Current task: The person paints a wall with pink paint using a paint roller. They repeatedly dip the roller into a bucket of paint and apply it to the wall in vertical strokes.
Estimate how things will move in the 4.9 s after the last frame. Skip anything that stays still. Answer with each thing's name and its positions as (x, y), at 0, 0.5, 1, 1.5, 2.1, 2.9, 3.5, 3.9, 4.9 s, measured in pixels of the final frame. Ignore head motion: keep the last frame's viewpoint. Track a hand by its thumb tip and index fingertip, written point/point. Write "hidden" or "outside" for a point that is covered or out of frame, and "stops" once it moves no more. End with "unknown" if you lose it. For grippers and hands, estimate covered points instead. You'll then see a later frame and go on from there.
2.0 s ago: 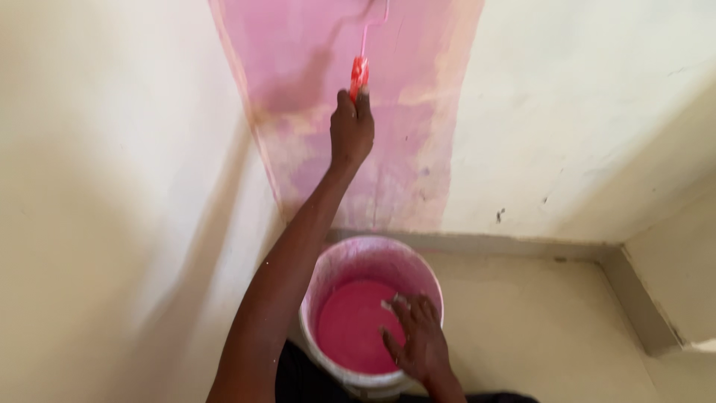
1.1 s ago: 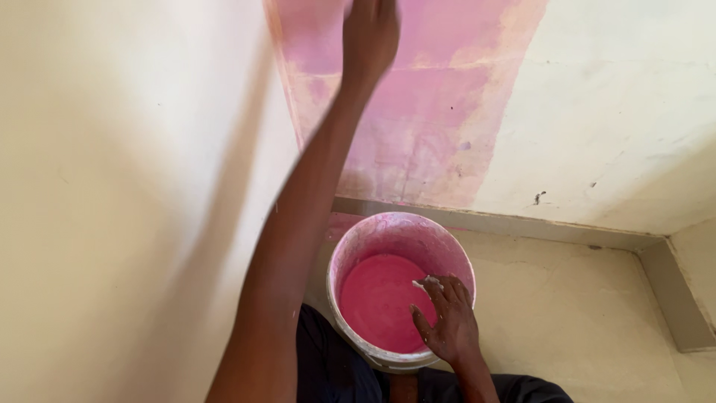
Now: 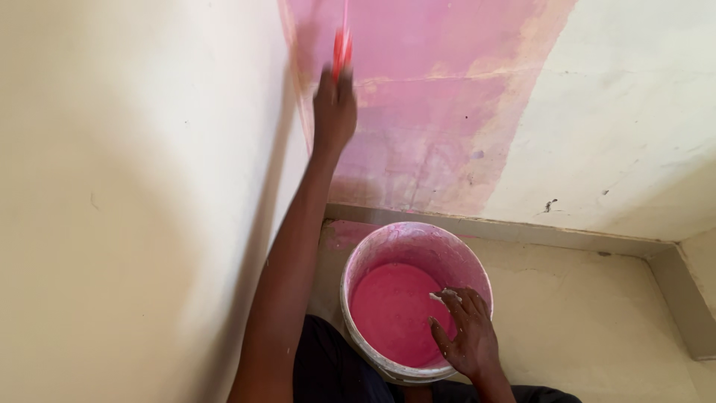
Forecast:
small paint roller with orange handle: (345, 25) (334, 154) (326, 2) (332, 168) (324, 215) (338, 242) (332, 218) (327, 191) (323, 196)
left hand: (346, 74)/(345, 86) (336, 182)/(334, 189) (332, 21)/(334, 40) (333, 191)/(334, 201) (323, 232)/(319, 242) (334, 246)/(331, 257) (327, 225)/(325, 238) (323, 209)/(320, 222) (325, 218)/(321, 225)

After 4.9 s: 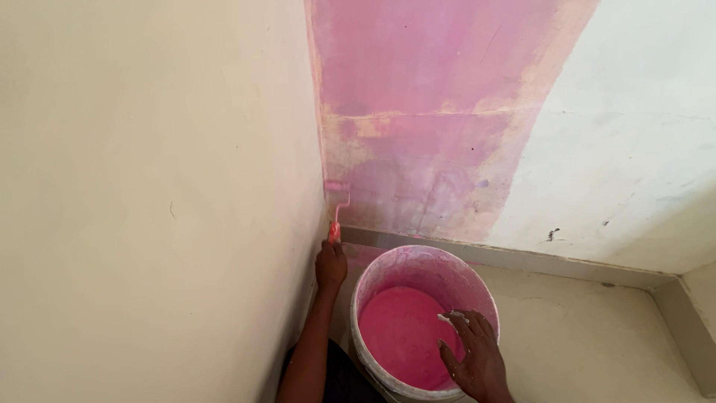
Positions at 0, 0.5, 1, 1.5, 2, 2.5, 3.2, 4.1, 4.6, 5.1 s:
small paint roller with orange handle: (336, 217) (335, 221) (346, 47) (338, 39) (341, 212) (365, 92) (348, 226) (358, 150) (342, 224) (378, 76)
left hand: (337, 238)/(333, 245) (336, 242)/(330, 249) (346, 87)/(343, 93) (340, 78)/(333, 85) (341, 233)/(336, 234) (362, 130)/(353, 136) (348, 246)/(344, 250) (357, 179)/(349, 178) (342, 242)/(337, 247) (380, 114)/(377, 121)

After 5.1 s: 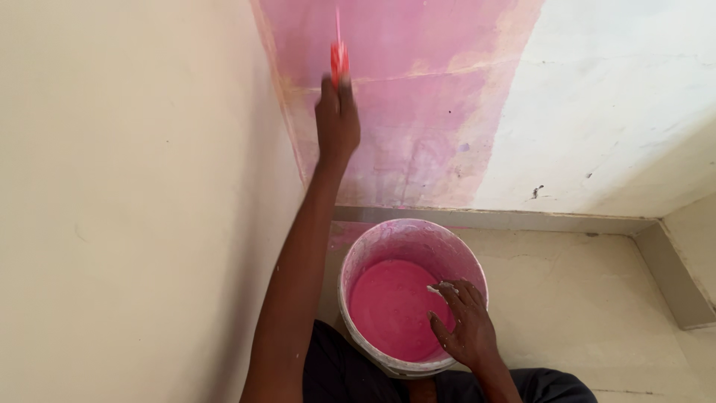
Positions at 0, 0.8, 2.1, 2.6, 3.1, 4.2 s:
small paint roller with orange handle: (339, 40) (351, 150) (421, 30) (420, 74) (410, 131) (461, 108)
left hand: (346, 84)/(344, 92) (352, 179)/(345, 175) (420, 76)/(407, 74) (420, 113)/(409, 114) (412, 162)/(404, 169) (405, 136)/(387, 123)
right hand: (431, 314)/(435, 286) (431, 314)/(435, 286) (432, 313)/(436, 286) (433, 313)/(437, 285) (432, 253)/(444, 228) (447, 151)/(474, 130)

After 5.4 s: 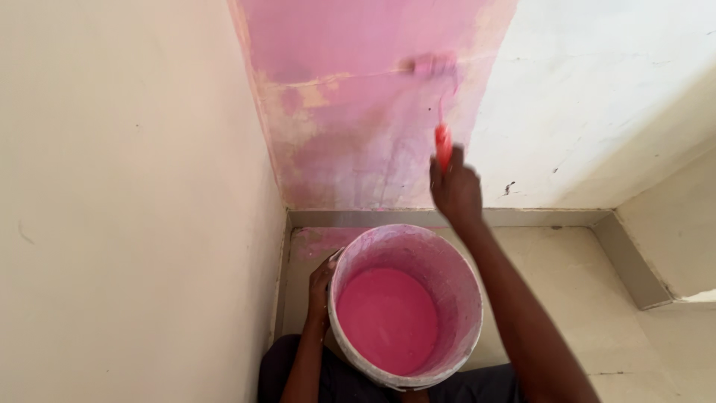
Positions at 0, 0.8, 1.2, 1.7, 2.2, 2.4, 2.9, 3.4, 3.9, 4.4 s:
small paint roller with orange handle: (442, 121) (448, 175) (320, 159) (457, 171) (356, 147) (308, 135) (434, 240) (407, 307) (426, 195) (407, 155)
left hand: (325, 260)/(341, 252) (329, 243)/(345, 242) stops
right hand: (433, 160)/(450, 151) (467, 201)/(472, 179) (352, 172)/(350, 155) (480, 197)/(484, 177) (386, 167)/(386, 147) (345, 152)/(340, 135) (458, 266)/(465, 242) (422, 311)/(428, 311) (434, 231)/(443, 220) (399, 187)/(416, 177)

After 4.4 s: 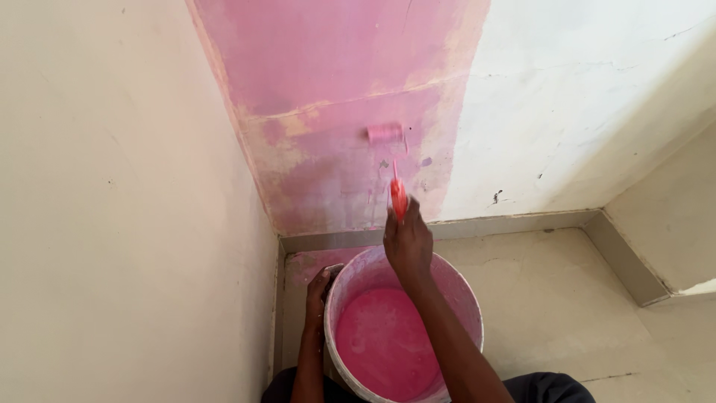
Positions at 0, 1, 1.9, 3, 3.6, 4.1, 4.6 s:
small paint roller with orange handle: (396, 177) (408, 202) (438, 198) (312, 190) (300, 163) (297, 164) (283, 169)
right hand: (391, 210)/(406, 198) (405, 231)/(421, 230) (442, 225)/(456, 218) (301, 225)/(317, 220) (291, 198)/(313, 189) (293, 200)/(313, 188) (280, 205)/(302, 185)

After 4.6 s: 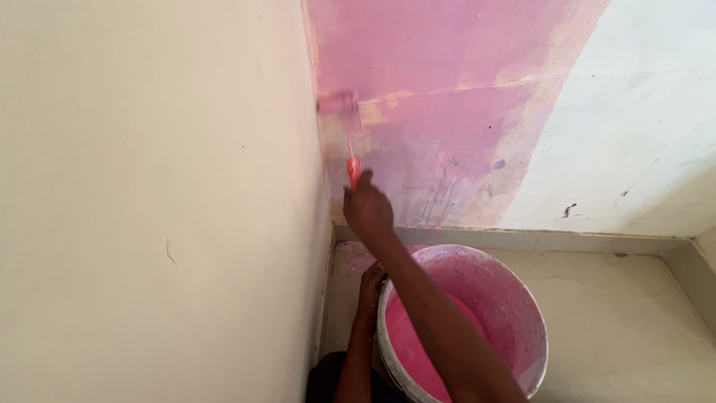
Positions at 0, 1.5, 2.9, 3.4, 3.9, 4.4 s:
small paint roller with orange handle: (352, 154) hidden (339, 216) (340, 213) (342, 156) (350, 178)

